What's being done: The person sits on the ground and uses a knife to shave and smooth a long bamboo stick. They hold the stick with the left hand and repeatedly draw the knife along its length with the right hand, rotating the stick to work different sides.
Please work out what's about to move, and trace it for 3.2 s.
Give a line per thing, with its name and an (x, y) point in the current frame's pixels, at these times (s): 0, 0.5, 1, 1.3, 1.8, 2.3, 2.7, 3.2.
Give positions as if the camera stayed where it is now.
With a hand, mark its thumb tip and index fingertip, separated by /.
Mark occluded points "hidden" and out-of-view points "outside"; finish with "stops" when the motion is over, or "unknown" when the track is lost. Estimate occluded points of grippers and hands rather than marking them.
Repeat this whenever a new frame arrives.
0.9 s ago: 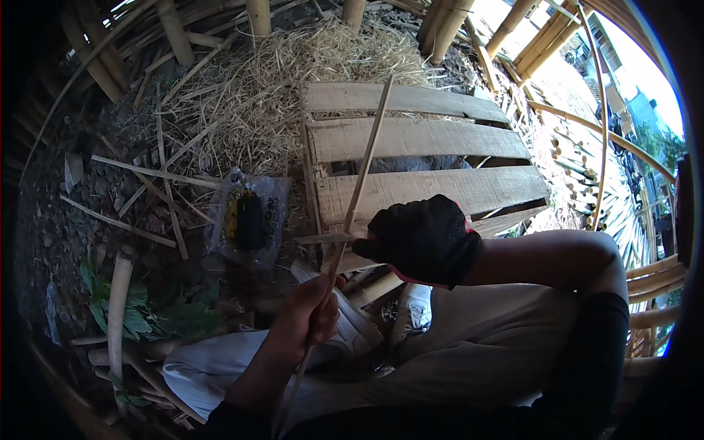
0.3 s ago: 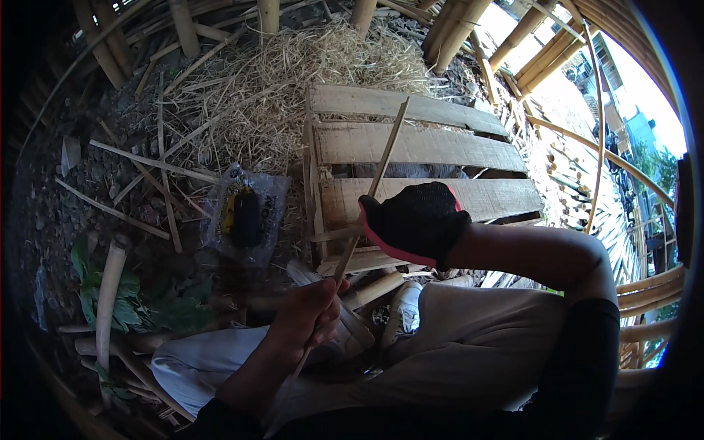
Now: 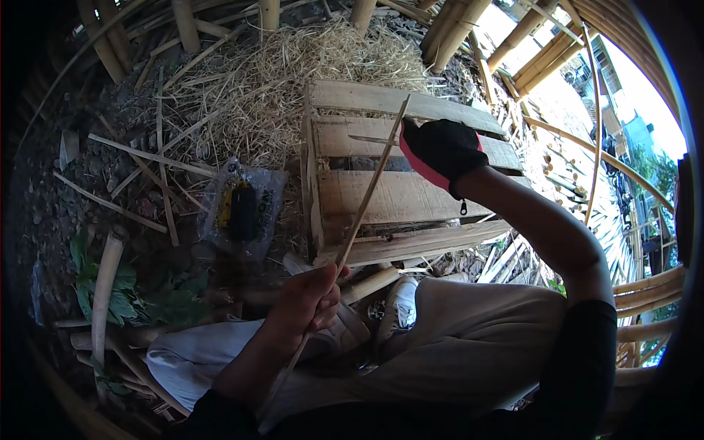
long thin bamboo stick: (345, 249) (353, 255) (357, 253) (355, 255) (360, 265) (369, 246) (382, 253) (366, 244)
knife with metal blade: (385, 142) (389, 156) (383, 167) (367, 203) (373, 214) (399, 204) (406, 180) (389, 172)
left hand: (332, 263)/(347, 275) (341, 277)/(352, 286) (342, 278)/(353, 287) (339, 277)/(353, 285) (355, 286)/(359, 285) (374, 279)/(365, 262) (386, 295)/(362, 256) (246, 206)/(232, 201)
right hand: (400, 137)/(419, 161) (405, 149)/(423, 171) (407, 157)/(427, 179) (386, 184)/(408, 205) (400, 194)/(411, 210) (420, 224)/(417, 217) (415, 204)/(387, 195) (394, 203)/(379, 195)

